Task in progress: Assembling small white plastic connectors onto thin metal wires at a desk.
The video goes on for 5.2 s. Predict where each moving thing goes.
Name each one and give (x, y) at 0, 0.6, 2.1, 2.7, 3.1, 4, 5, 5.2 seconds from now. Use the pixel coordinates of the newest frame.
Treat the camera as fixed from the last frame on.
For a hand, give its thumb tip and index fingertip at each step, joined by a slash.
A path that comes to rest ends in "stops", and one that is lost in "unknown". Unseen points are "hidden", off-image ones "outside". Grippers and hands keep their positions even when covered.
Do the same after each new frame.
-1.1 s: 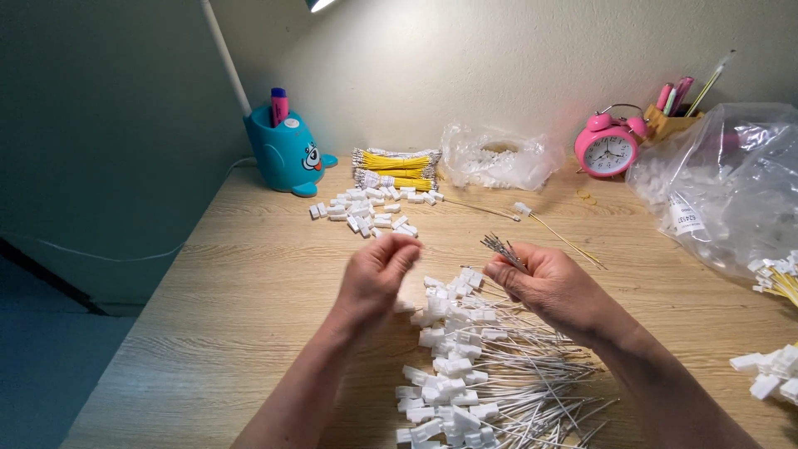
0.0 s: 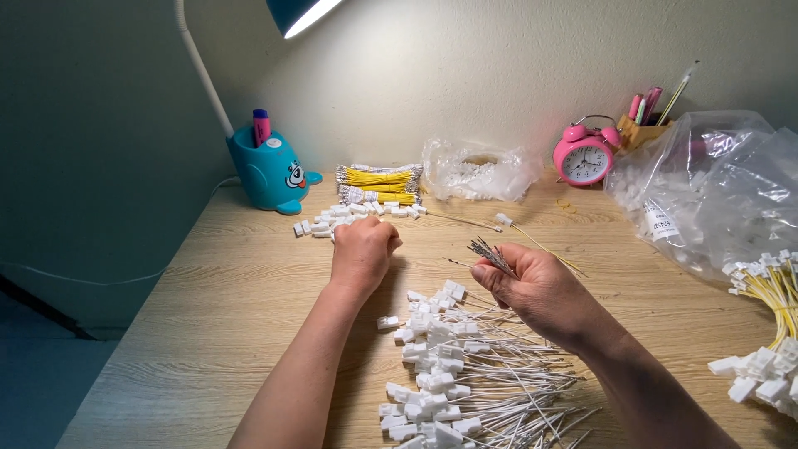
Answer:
bundle of thin white wires with metal tips: (495, 258) (492, 261) (486, 273) (489, 272) (489, 272) (493, 266) (489, 271) (486, 275)
thin white wire with metal tip: (460, 263) (456, 268) (451, 281) (454, 283) (453, 280) (456, 274) (457, 278) (454, 281)
left hand: (395, 240)/(392, 240) (395, 267)/(388, 258) (417, 260)/(422, 258) (418, 265)/(426, 257) (420, 266)/(426, 257) (414, 263)/(420, 256) (425, 270)/(429, 260) (425, 270)/(428, 260)
right hand: (476, 270)/(479, 283) (473, 273)/(474, 285) (470, 288)/(475, 302) (472, 287)/(487, 309) (471, 287)/(479, 301) (478, 278)/(485, 291) (467, 284)/(480, 300) (465, 286)/(476, 300)

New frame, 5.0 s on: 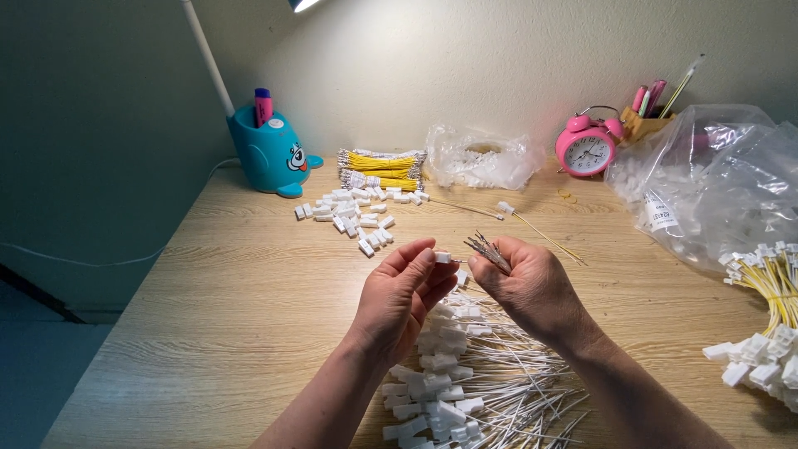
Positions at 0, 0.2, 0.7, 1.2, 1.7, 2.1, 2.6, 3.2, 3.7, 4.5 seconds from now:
bundle of thin white wires with metal tips: (493, 254) (490, 259) (489, 260) (484, 265) (513, 245) (475, 273) (482, 258) (484, 256) (498, 247) (487, 252)
small white plastic connector: (443, 257) (442, 258) (448, 260) (453, 267) (455, 277) stops
thin white wire with metal tip: (460, 261) (457, 264) (460, 265) (469, 277) (479, 289) hidden hidden hidden hidden hidden
left hand: (429, 252)/(433, 243) (429, 252)/(432, 243) (437, 255)/(438, 245) (443, 262)/(443, 253) (447, 293)/(444, 284) (456, 262)/(456, 250) (449, 258)/(448, 255) (453, 265)/(449, 261) (389, 218)/(388, 213) (419, 259)/(423, 257)
right hand: (471, 267)/(483, 282) (469, 269)/(479, 283) (465, 270)/(479, 286) (463, 274)/(473, 286) (490, 247)/(482, 267) (459, 279)/(466, 308) (462, 263)/(464, 281) (463, 266)/(467, 276) (475, 264)/(477, 262) (465, 265)/(467, 270)

